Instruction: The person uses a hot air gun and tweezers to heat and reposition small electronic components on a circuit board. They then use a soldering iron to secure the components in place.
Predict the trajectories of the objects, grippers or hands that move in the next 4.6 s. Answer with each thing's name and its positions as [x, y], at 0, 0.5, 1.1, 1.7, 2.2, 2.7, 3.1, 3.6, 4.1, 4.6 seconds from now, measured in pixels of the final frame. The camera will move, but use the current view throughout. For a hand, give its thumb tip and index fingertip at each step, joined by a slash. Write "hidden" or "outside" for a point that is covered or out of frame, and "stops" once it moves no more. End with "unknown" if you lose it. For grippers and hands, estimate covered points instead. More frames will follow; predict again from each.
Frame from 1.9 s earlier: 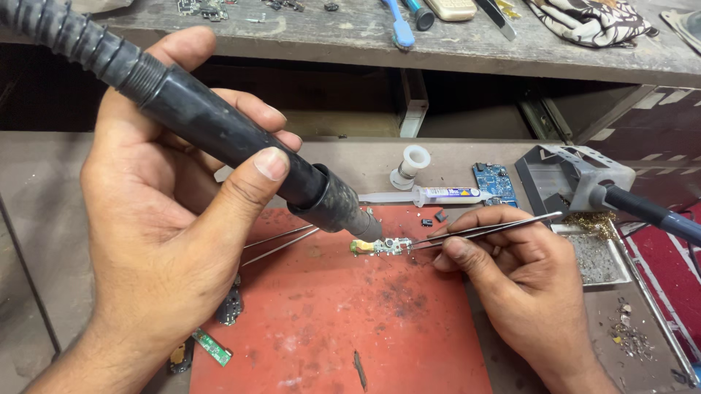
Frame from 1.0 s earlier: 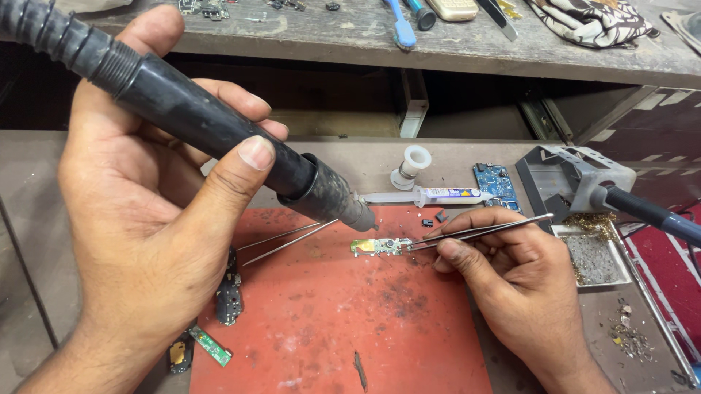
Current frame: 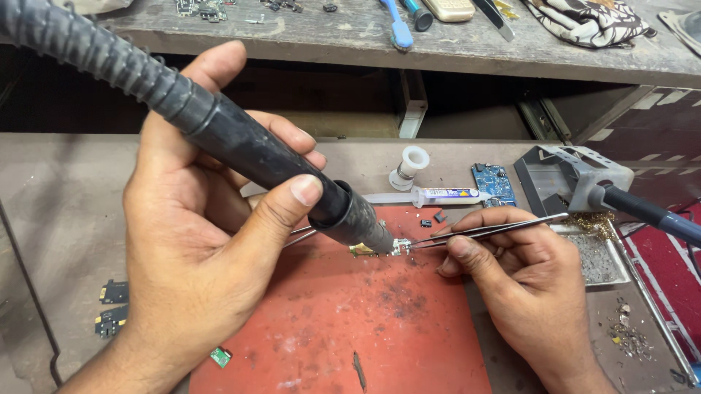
black hot air gun: [261, 155] [267, 160] [270, 161] [266, 158] [256, 148] [186, 117] [193, 121] [196, 120] [197, 121] [201, 124]
left hand: [311, 185]/[232, 59] [316, 186]/[241, 58] [320, 189]/[248, 62] [316, 186]/[241, 60] [307, 182]/[223, 53] [249, 133]/[124, 7] [254, 136]/[134, 12] [257, 138]/[142, 11] stops
right hand: [459, 243]/[459, 227] [459, 245]/[458, 228] [458, 245]/[457, 228] [459, 244]/[458, 229] [453, 245]/[450, 229] [447, 246]/[446, 229] stops

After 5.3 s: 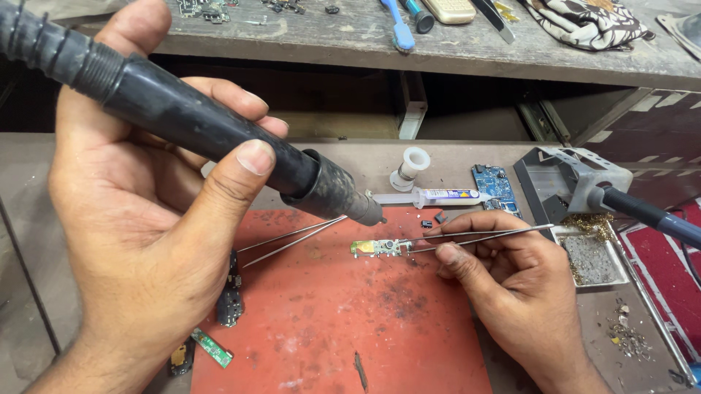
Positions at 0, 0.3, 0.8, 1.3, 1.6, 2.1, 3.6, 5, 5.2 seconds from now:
black hot air gun: [205, 127] [234, 140] [274, 165] [242, 146] [203, 125] [207, 125] [224, 133] stops
metal tweezers: [481, 235] [481, 235] [482, 236] [483, 236] [491, 229] [494, 229] [485, 226] [523, 215] [531, 214]
left hand: [264, 148]/[155, 21] [287, 169]/[185, 35] [319, 192]/[243, 65] [295, 172]/[197, 43] [263, 143]/[144, 15] [268, 149]/[157, 14] [280, 157]/[172, 20] stops
right hand: [447, 249]/[444, 228] [448, 249]/[447, 228] [446, 250]/[445, 229] [450, 250]/[449, 229] [459, 244]/[460, 226] [462, 243]/[461, 227] [455, 239]/[454, 225] [485, 225]/[488, 209] [501, 223]/[502, 210]

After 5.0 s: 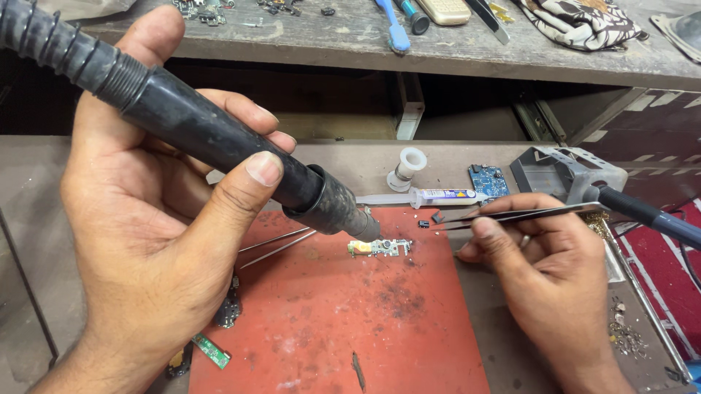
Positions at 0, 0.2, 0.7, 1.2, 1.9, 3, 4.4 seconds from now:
metal tweezers: [520, 216] [529, 215] [520, 219] [520, 218] [514, 218] [498, 309] [490, 261]
tiny silver electronic component: [437, 232] [437, 232] [439, 234] [434, 230] [433, 230] [415, 262] [415, 262]
right hand: [483, 226]/[486, 210] [499, 224]/[500, 211] [491, 226]/[492, 214] [488, 227]/[490, 214] [483, 226]/[483, 215] [474, 300]/[471, 274] [455, 266]/[454, 251]

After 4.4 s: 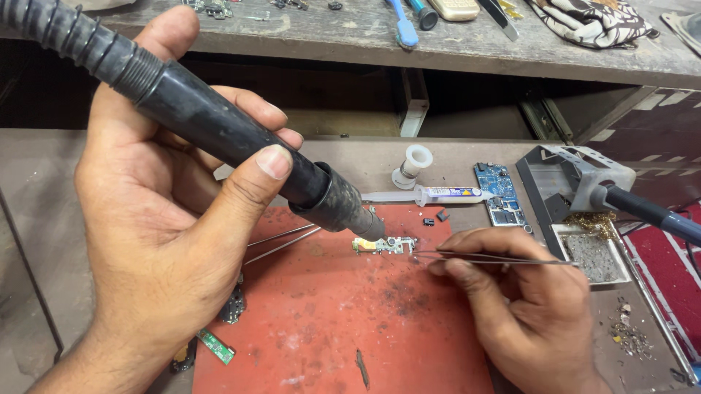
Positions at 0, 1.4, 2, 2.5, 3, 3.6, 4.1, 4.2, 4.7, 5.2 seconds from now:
metal tweezers: [495, 258] [407, 299] [476, 245] [482, 249] [480, 256] [483, 256] [483, 255] [484, 254] [483, 255] [485, 270]
tiny silver electronic component: [416, 259] [416, 259] [396, 262] [404, 264] stops
right hand: [460, 263]/[458, 247] [385, 322]/[378, 303] [450, 257]/[448, 243] [452, 261]/[452, 248] [444, 273]/[443, 256] [449, 266]/[445, 257] [450, 262]/[446, 253] [448, 263]/[447, 254] [449, 262]/[447, 253] [444, 275]/[446, 259]

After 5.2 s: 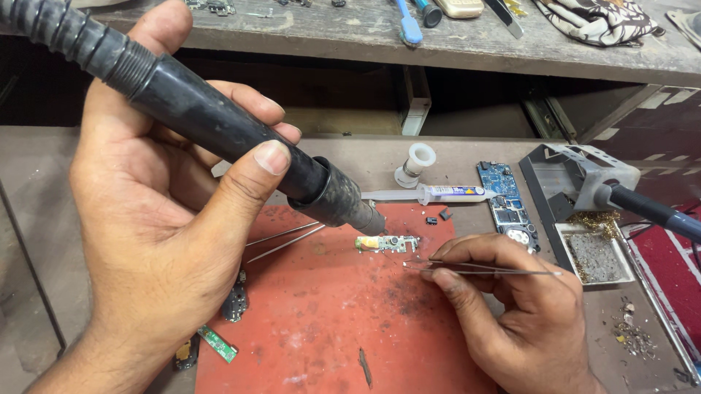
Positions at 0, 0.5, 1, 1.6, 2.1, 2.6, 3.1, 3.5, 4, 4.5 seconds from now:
black hot air gun: [226, 126] [228, 127] [231, 128] [230, 130] [230, 129] [231, 132] [232, 130] [235, 133] [235, 132] [246, 139]
metal tweezers: [486, 268] [476, 296] [474, 296] [475, 298] [473, 296] [475, 289] [486, 258] [475, 262] [471, 263] [485, 260]
tiny silver electronic component: [404, 264] [404, 264] [404, 262] [404, 262] [404, 261] [406, 260] [412, 253] [407, 253] [405, 252] [414, 251]
left hand: [280, 152]/[177, 18] [280, 153]/[182, 19] [280, 156]/[186, 24] [282, 153]/[187, 19] [282, 151]/[188, 18] [288, 150]/[191, 16] [288, 154]/[191, 20] [287, 158]/[191, 22] [291, 156]/[194, 18] [297, 165]/[199, 24]
right hand: [445, 274]/[447, 257] [434, 283]/[445, 272] [432, 285]/[443, 274] [436, 288]/[446, 274] [433, 284]/[447, 273] [434, 278]/[445, 267] [440, 252]/[450, 244] [431, 252]/[442, 245] [428, 251]/[440, 246] [441, 249]/[449, 244]

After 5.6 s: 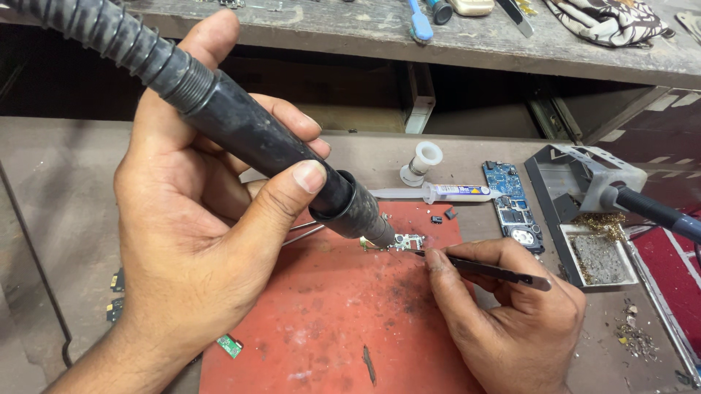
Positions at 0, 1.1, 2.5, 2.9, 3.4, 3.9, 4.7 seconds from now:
black hot air gun: [267, 142] [253, 133] stops
metal tweezers: [482, 268] [496, 253] [500, 251] [499, 248] [518, 249] [511, 252] [513, 256]
left hand: [312, 169]/[221, 26] [309, 159]/[211, 17] [307, 160]/[205, 19] [307, 161]/[210, 19] [309, 161]/[208, 11] [305, 166]/[209, 29] [307, 162]/[208, 19]
right hand: [437, 249]/[452, 247] [480, 263]/[483, 242] [470, 262]/[475, 247] [472, 257]/[475, 242] [487, 255]/[495, 239] [479, 260]/[484, 247] [483, 265]/[484, 249]

